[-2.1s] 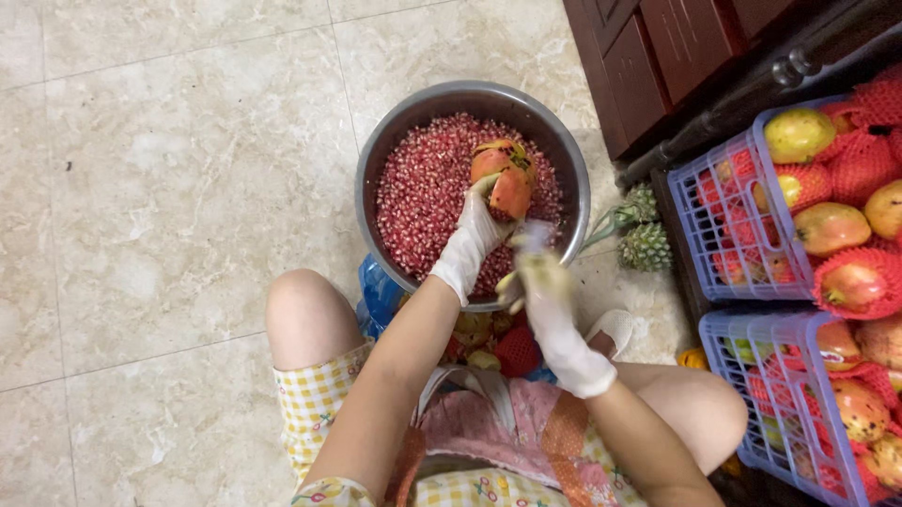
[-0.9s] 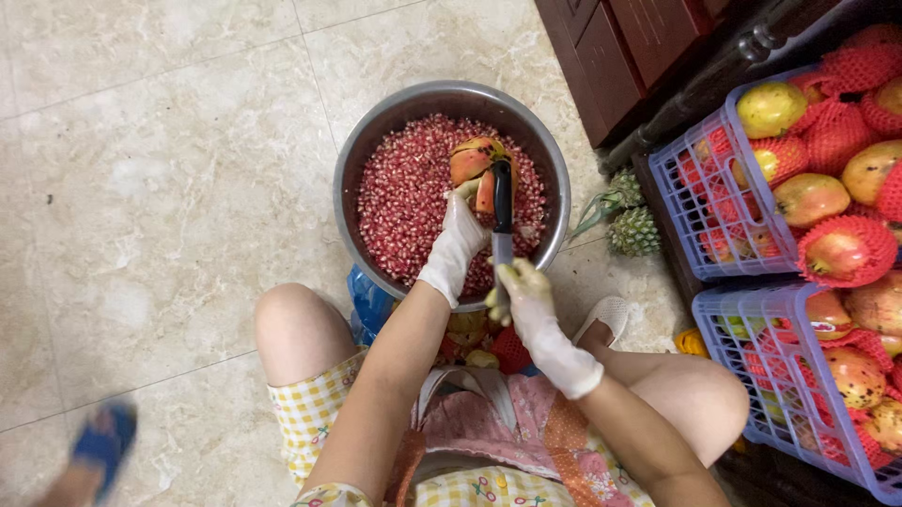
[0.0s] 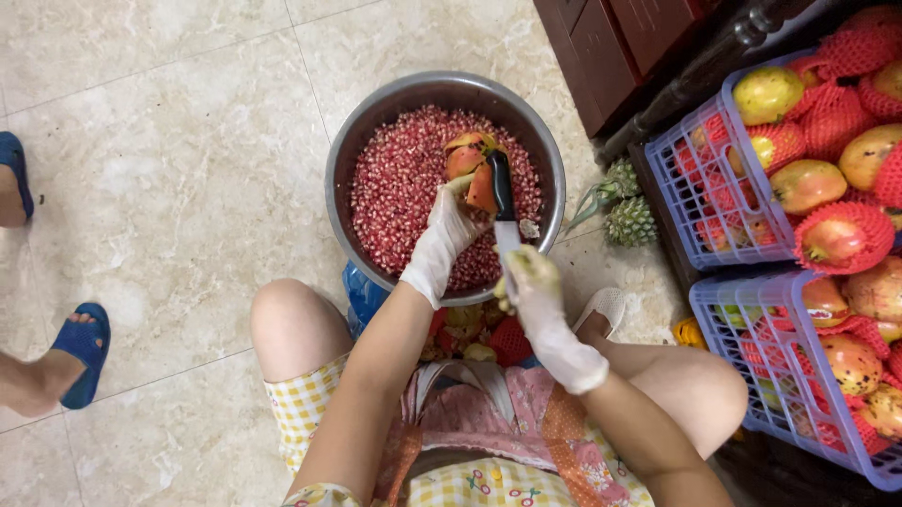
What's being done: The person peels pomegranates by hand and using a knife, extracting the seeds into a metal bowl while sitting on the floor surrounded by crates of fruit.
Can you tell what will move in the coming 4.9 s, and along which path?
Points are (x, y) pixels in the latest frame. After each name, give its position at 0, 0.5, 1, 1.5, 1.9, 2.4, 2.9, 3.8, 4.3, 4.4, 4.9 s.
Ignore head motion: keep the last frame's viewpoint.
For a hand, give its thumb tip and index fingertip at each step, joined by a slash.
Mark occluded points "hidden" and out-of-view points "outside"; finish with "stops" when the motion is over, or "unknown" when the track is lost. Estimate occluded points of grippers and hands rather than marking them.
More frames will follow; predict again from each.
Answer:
black-handled knife: (506, 220) (490, 231) (540, 216) (508, 219) (519, 232) (559, 190) (512, 212) (521, 211) (521, 209) (523, 208) (510, 207)
left hand: (468, 177)/(482, 175) (468, 191)/(478, 182) (473, 195)/(484, 191) (476, 181)/(482, 184) (464, 175)/(477, 173) (471, 176)/(473, 175) (458, 210)/(464, 167) (505, 173)/(485, 158) (486, 172)/(487, 177) (494, 171)/(491, 179) (476, 150)/(490, 154)
right hand: (511, 254)/(498, 252) (505, 267)/(495, 264) (517, 254)/(507, 246) (517, 256)/(503, 253) (522, 254)/(512, 244) (534, 246)/(519, 240) (521, 248)/(506, 249) (534, 244)/(514, 246) (531, 244)/(515, 245) (531, 241)/(515, 244) (521, 241)/(507, 241)

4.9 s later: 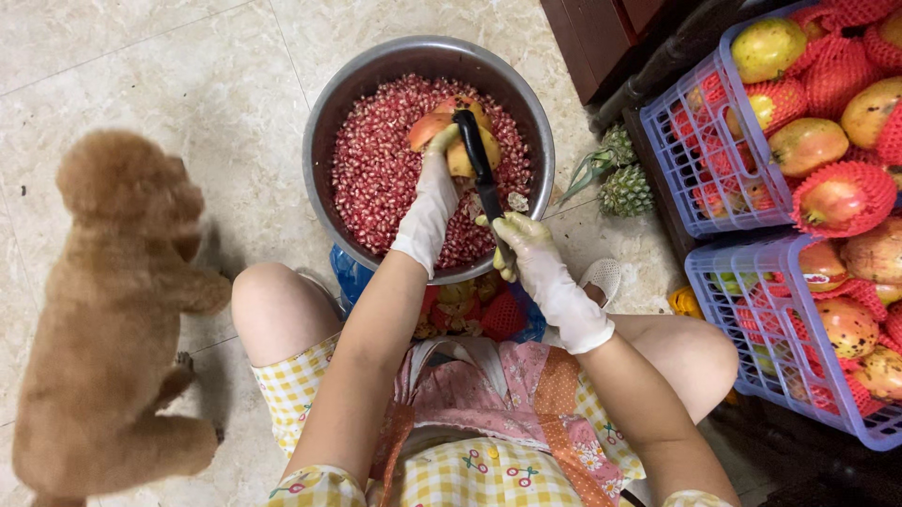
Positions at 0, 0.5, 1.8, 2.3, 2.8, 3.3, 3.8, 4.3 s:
black-handled knife: (486, 184) (481, 184) (499, 187) (532, 166) (496, 184) (491, 181) (480, 192) (486, 178)
left hand: (451, 127)/(467, 130) (437, 142)/(456, 134) (457, 160)/(464, 160) (464, 161)/(465, 150) (459, 148)/(466, 159) (440, 148)/(449, 136) (433, 133)/(443, 130) (431, 146)/(440, 130)

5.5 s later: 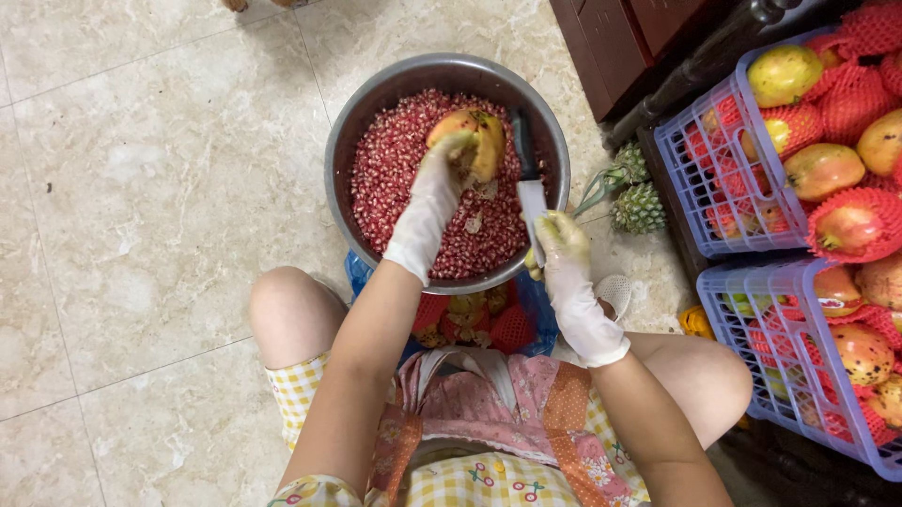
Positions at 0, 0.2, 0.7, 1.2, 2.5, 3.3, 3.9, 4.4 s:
split pomegranate: (471, 142) (458, 140) (449, 140) (453, 147) (449, 156) (459, 151) (459, 150) (471, 170)
black-handled knife: (530, 182) (517, 192) (504, 200) (497, 209) (504, 190) (551, 163) (511, 191) (550, 235)
left hand: (462, 136)/(467, 132) (456, 175)/(458, 137) (450, 163)/(445, 144) (437, 141)/(457, 134) (446, 161)/(462, 149) (472, 154)/(471, 144) (444, 154)/(459, 148) (480, 181)/(474, 161)
right hand: (539, 221)/(528, 219) (525, 227)/(512, 228) (514, 240)/(504, 245) (510, 247)/(503, 249) (505, 238)/(492, 237) (544, 217)/(534, 218) (530, 235)/(522, 230) (521, 258)/(507, 249)

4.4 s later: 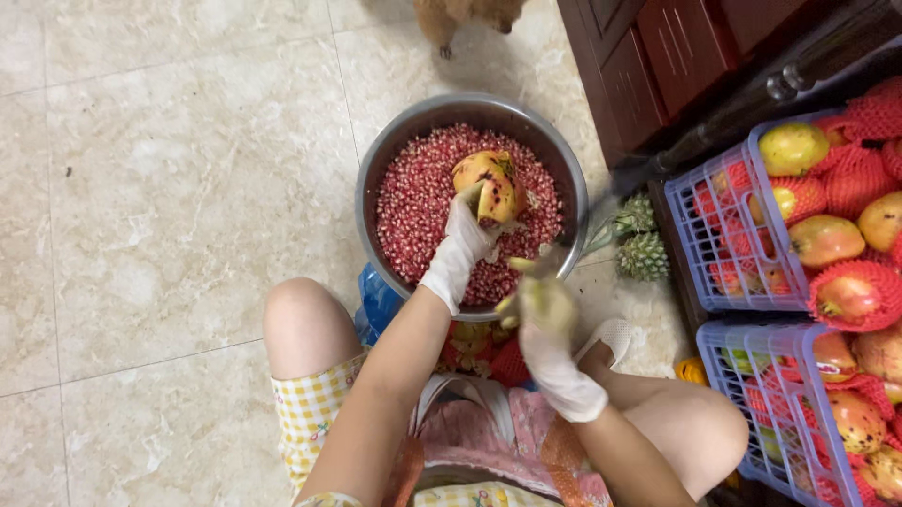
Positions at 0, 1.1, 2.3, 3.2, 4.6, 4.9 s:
split pomegranate: (488, 184) (490, 183) (491, 179) (496, 167) (502, 218) (502, 219)
black-handled knife: (561, 253) (566, 227) (523, 235) (532, 216) (658, 274) (648, 279)
left hand: (496, 197)/(491, 177) (500, 200)/(500, 184) (484, 200)/(496, 189) (506, 197)/(481, 136) (485, 202)/(501, 206) (479, 201)/(499, 204)
right hand: (532, 272)/(519, 262) (527, 277)/(510, 271) (527, 264)/(511, 262) (546, 249)/(533, 250) (587, 236)/(603, 237) (581, 242)/(595, 245)

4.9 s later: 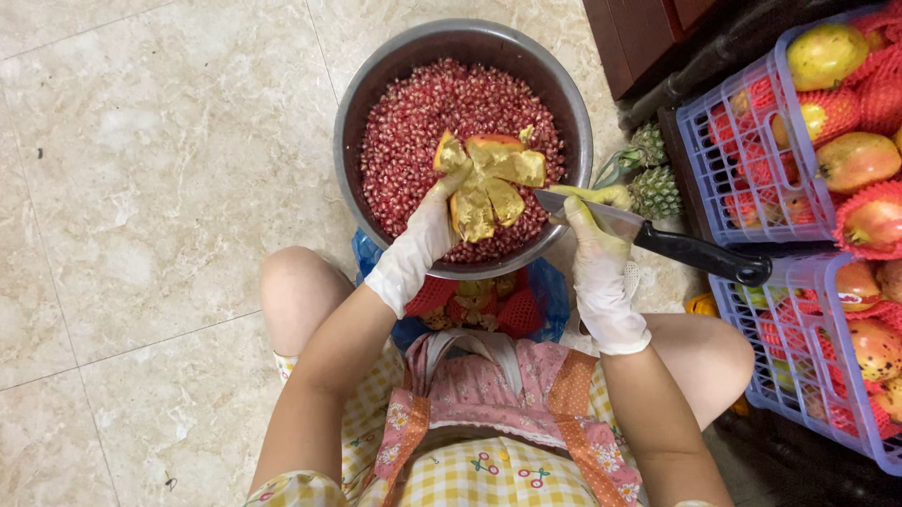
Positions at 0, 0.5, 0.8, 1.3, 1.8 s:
split pomegranate: (488, 183) (490, 311) (476, 285) (454, 315) (454, 315)
black-handled knife: (645, 234) (675, 243) (667, 237) (650, 213) (551, 174)
small yellowish pith scrap: (526, 134) (526, 134) (526, 134) (522, 128) (502, 194)
left hand: (463, 167)/(485, 167) (497, 294)/(504, 294) (488, 330)/(486, 321) (513, 129)/(523, 123) (503, 202)/(501, 192)
right hand: (572, 201)/(587, 202) (617, 201)/(627, 208) (600, 203)/(618, 202) (599, 209)/(602, 180) (503, 201)/(512, 181)

